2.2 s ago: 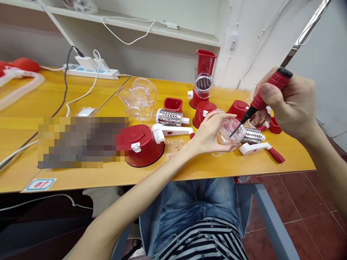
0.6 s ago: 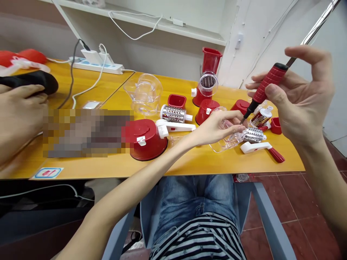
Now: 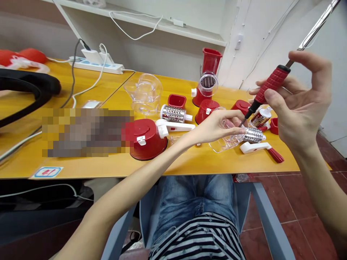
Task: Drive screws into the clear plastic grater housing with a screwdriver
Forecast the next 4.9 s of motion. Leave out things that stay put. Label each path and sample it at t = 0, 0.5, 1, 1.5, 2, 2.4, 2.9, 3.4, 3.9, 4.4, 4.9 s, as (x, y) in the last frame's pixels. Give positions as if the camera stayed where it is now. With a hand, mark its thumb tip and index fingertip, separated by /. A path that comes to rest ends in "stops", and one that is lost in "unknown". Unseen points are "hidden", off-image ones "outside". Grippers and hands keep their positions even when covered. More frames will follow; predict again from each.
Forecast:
red and black screwdriver: (264, 94) (264, 95) (268, 97) (275, 92) (274, 94) (272, 99) (277, 99) (280, 102) (286, 105) (263, 90) (256, 81)
clear plastic grater housing: (227, 136) (227, 137) (228, 137) (228, 136) (229, 135) (231, 134) stops
left hand: (249, 133)/(242, 129) (250, 134)/(239, 130) (250, 133)/(240, 130) (250, 135)/(247, 126) (243, 125)/(244, 128) (240, 142)/(244, 126) (237, 140)/(242, 126) (236, 140)/(238, 133) (235, 141)/(236, 124) (233, 143)/(233, 114) (235, 145)/(233, 115)
right hand: (264, 96)/(292, 60) (256, 103)/(280, 63) (258, 106)/(287, 66) (266, 99)/(302, 58) (268, 96)/(300, 61) (261, 103)/(291, 71) (271, 97)/(301, 68) (274, 100)/(305, 77) (290, 99)/(317, 84) (266, 84)/(286, 64) (250, 83)/(263, 56)

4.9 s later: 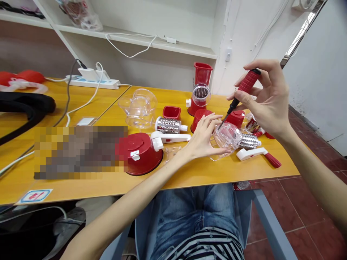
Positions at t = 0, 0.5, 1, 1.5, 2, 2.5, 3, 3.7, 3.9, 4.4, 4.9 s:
red and black screwdriver: (241, 95) (244, 97) (242, 95) (236, 90) (233, 90) (237, 90) (236, 88) (240, 92) (236, 89) (239, 90) (236, 89)
left hand: (230, 153)/(226, 124) (230, 152)/(225, 123) (229, 151)/(225, 125) (226, 152)/(227, 126) (226, 153)/(228, 125) (221, 121)/(225, 118) (227, 123)/(222, 123) stops
right hand: (235, 97)/(245, 72) (240, 97)/(251, 75) (235, 96)/(242, 74) (235, 89)/(238, 60) (234, 83)/(234, 66) (240, 79)/(245, 74) (234, 85)/(237, 64) (228, 90)/(237, 74) (232, 91)/(247, 77) (233, 89)/(236, 74) (232, 92)/(242, 70)

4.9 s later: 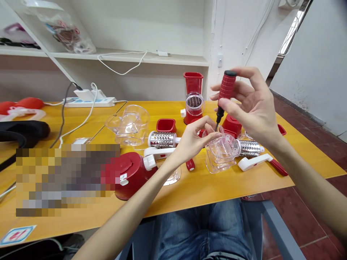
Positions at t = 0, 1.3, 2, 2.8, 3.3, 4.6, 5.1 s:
red and black screwdriver: (224, 98) (222, 99) (227, 92) (246, 97) (247, 97) (270, 115) (269, 114)
left hand: (223, 133)/(214, 136) (224, 162)/(221, 134) (224, 162)/(222, 134) (224, 162)/(223, 134) (224, 161)/(223, 134) (221, 161)/(228, 139) (224, 159)/(228, 134)
right hand: (220, 102)/(229, 76) (222, 98)/(227, 74) (223, 95)/(228, 58) (242, 94)/(250, 70) (244, 92)/(252, 70) (279, 98)/(284, 94) (276, 97)/(281, 92)

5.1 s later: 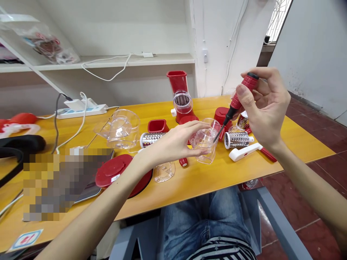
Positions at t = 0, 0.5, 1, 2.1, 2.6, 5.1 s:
red and black screwdriver: (236, 104) (222, 109) (226, 108) (206, 111) (212, 109) hidden
left hand: (209, 152)/(212, 128) (206, 152)/(208, 130) (206, 151)/(209, 131) (205, 151)/(207, 132) (206, 151)/(207, 130) (216, 137)/(203, 137)
right hand: (236, 88)/(245, 82) (220, 104)/(225, 91) (227, 102)/(230, 87) (207, 109)/(195, 101) (195, 111)/(217, 96) unknown

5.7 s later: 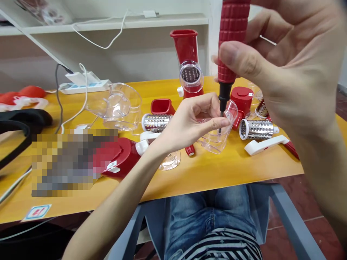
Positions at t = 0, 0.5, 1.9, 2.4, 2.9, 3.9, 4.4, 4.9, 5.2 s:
red and black screwdriver: (229, 58) (221, 59) (211, 77) (212, 70) (219, 69) (233, 66) (223, 72) (216, 77) (217, 75)
clear plastic grater housing: (218, 130) (214, 133) (207, 137) (207, 136) (206, 136) (206, 137) (217, 126) stops
left hand: (239, 123)/(220, 121) (238, 122)/(227, 123) (241, 126)/(222, 123) (240, 124)/(222, 122) (240, 122)/(222, 123) (241, 126)/(231, 125) (225, 145)/(224, 103) (218, 146)/(222, 109) (220, 147)/(222, 108)

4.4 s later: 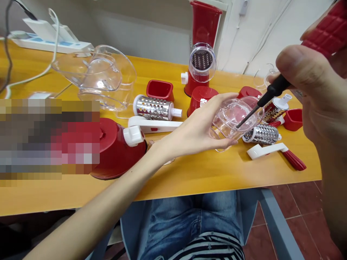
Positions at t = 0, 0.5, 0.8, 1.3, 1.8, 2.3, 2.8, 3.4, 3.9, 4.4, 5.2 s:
red and black screwdriver: (302, 47) (282, 53) (296, 46) hidden hidden hidden hidden hidden hidden hidden hidden
clear plastic grater housing: (233, 123) (232, 126) (232, 126) (233, 126) (234, 126) (241, 132) stops
left hand: (240, 146)/(246, 98) (231, 146)/(239, 105) (233, 147)/(239, 104) (233, 146)/(240, 104) (233, 146)/(239, 104) (261, 116)/(250, 123) (265, 120)/(240, 119) (267, 122)/(243, 118) (270, 121)/(237, 123) (269, 117)/(238, 117) (261, 119)/(244, 125)

